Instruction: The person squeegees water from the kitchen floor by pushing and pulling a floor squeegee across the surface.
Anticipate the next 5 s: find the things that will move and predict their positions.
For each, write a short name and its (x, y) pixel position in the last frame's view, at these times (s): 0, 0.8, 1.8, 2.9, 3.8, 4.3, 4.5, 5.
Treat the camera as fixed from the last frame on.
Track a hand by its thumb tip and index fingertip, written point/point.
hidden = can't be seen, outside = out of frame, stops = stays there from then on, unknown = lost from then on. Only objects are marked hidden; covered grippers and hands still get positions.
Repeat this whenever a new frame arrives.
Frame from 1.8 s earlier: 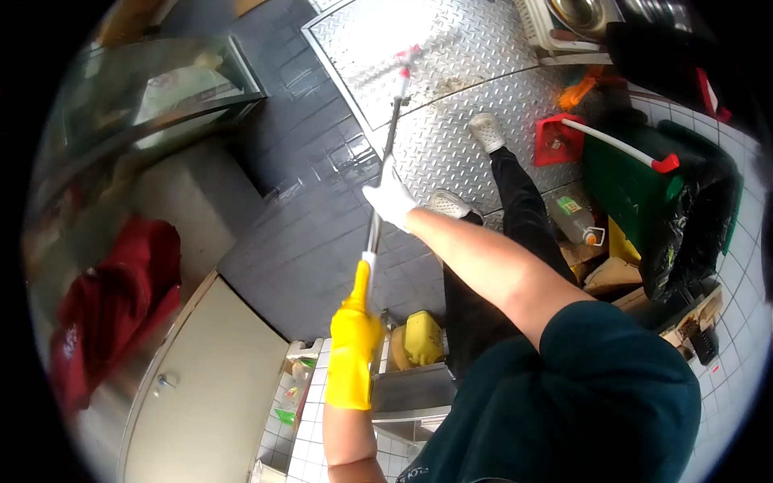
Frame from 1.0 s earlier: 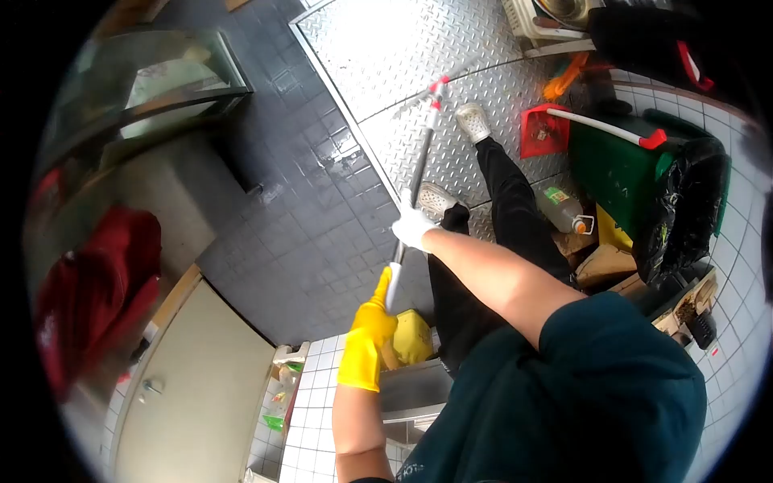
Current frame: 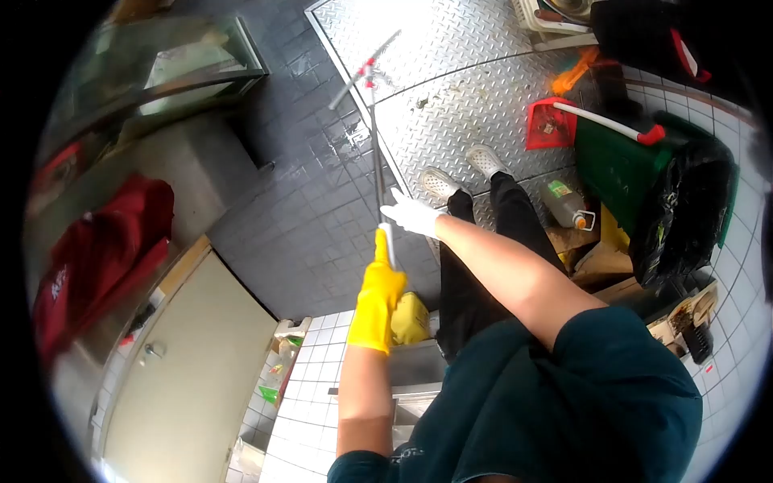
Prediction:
long-handled floor squeegee: (376, 151) (314, 210) (351, 332) (361, 349) (288, 126) (241, 8) (255, 4) outside
left hand: (396, 274)/(377, 232) (369, 282)/(344, 260) (425, 367)/(399, 356) (393, 368)/(395, 357) (175, 55)/(222, 65) outside outside outside
right hand: (380, 211)/(392, 194) (591, 181)/(591, 164) (511, 109)/(503, 82) (195, 217)/(193, 208) (216, 254)/(223, 250) (203, 224)/(216, 226) (188, 217)/(200, 220) (190, 222)/(203, 227)

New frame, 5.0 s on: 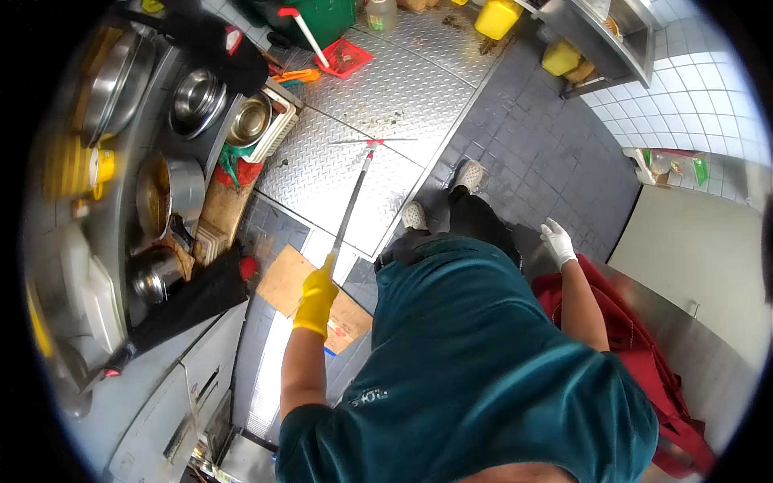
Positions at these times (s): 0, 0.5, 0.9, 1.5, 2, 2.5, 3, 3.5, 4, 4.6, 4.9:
long-handled floor squeegee: (351, 203) (371, 158) (400, 97) (373, 127) (350, 136) (356, 111) (325, 144) (316, 206) (321, 208) (340, 197) (343, 207)
left hand: (331, 288)/(331, 255) (322, 236)/(337, 201) (350, 134)/(365, 114) (306, 151)/(328, 134) (275, 172)/(298, 148) (317, 139)/(317, 131) (262, 187)/(278, 168) (255, 287)/(267, 256) (262, 272)/(274, 245) (279, 274)/(291, 246) (287, 292)/(296, 261)
right hand: (541, 227)/(545, 220) (535, 231)/(539, 223) (550, 238)/(554, 229) (542, 255)/(546, 246) (542, 255)/(546, 247) (547, 251)/(552, 242) (540, 240)/(545, 231) (529, 239)/(533, 229) (535, 234)/(539, 225) (533, 232)/(538, 224) unknown

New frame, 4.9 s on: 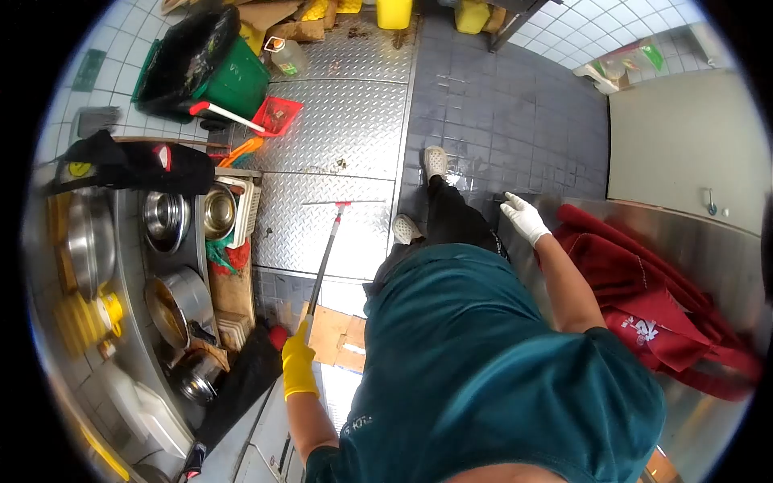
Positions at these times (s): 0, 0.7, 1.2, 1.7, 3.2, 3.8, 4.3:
long-handled floor squeegee: (325, 258) (299, 250) (283, 140) (306, 57) (326, 98) (366, 133) (459, 204)
left hand: (308, 352)/(305, 322) (314, 327)/(298, 307) (274, 218)/(265, 208) (282, 99)/(277, 97) (270, 146)/(279, 128) (301, 159)/(317, 142) (391, 196)/(411, 184)

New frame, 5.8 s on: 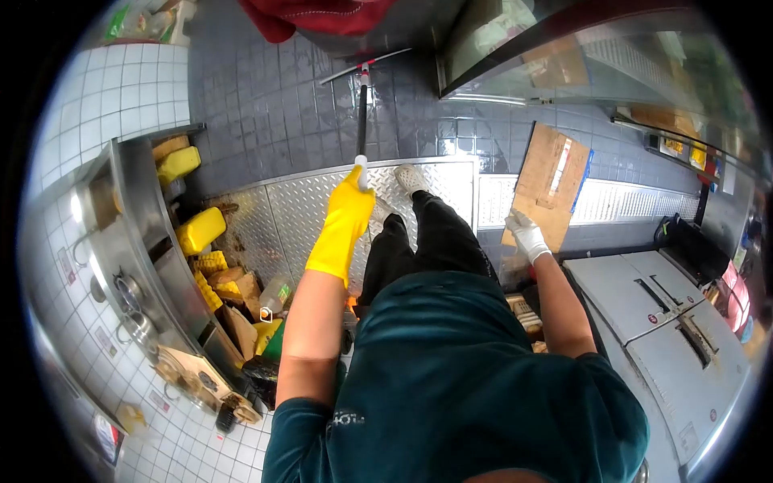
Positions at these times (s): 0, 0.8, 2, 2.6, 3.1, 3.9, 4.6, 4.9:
long-handled floor squeegee: (362, 118) (383, 105) (362, 172) (428, 182) (478, 178) (369, 216) (341, 217) (312, 238)
left hand: (367, 190)/(356, 169) (384, 169)/(374, 147) (348, 251)/(347, 220) (400, 284)/(404, 252) (453, 239)/(464, 211) (356, 297)/(351, 283) (332, 296)/(325, 285) (323, 315)/(314, 306)
right hand: (506, 219)/(510, 210) (511, 226)/(515, 217) (463, 206)/(466, 196) (408, 193)/(407, 198) (470, 185)/(470, 187) (369, 224)/(368, 227) (353, 237)/(355, 237) (324, 248)/(324, 250)

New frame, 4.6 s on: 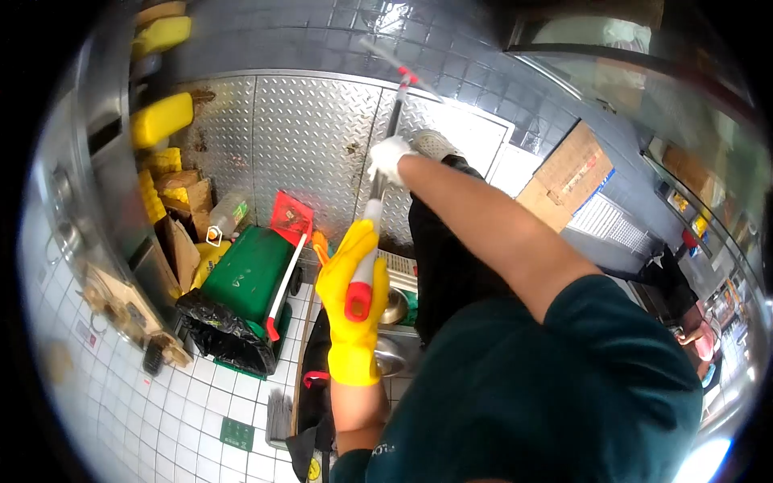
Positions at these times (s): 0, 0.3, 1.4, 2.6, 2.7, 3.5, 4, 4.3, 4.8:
long-handled floor squeegee: (391, 130) (348, 147) (337, 97) (308, 175) (288, 211) outside outside outside outside
left hand: (379, 258)/(374, 237) (359, 292)/(348, 275) (347, 195)/(321, 176) (327, 268)/(308, 255) (313, 303)/(295, 292) (287, 83)/(267, 32) unknown
right hand: (374, 163)/(376, 165) (341, 168)/(339, 171) (343, 75)/(348, 78) (329, 173)/(335, 179) (309, 211)/(312, 216) (327, 10)/(328, 17) outside (268, 2)/(267, 7) outside

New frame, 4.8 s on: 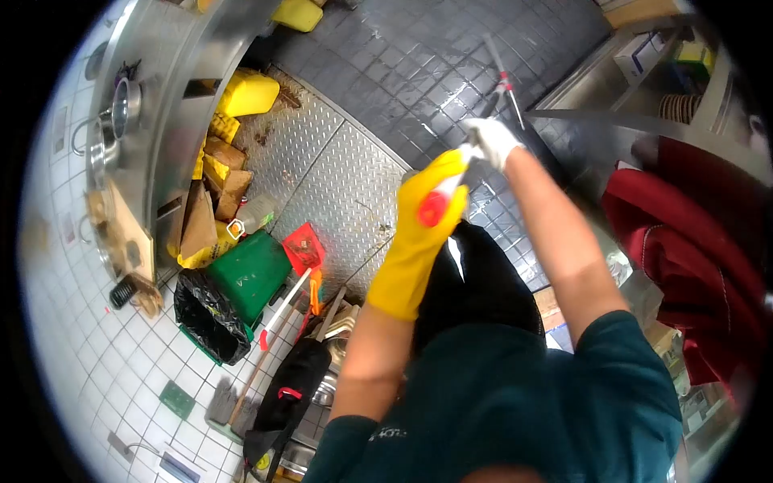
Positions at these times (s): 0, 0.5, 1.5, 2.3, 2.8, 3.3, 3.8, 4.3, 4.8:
long-handled floor squeegee: (486, 117) (355, 121) outside outside outside outside outside outside outside
left hand: (467, 192)/(463, 167) (320, 193)/(313, 172) outside outside outside outside outside outside (319, 25)/(309, 23)
right hand: (463, 122)/(464, 130) (351, 145)/(350, 148) outside outside (380, 30)/(400, 29) outside outside (362, 9)/(386, 3) (336, 38)/(355, 24)

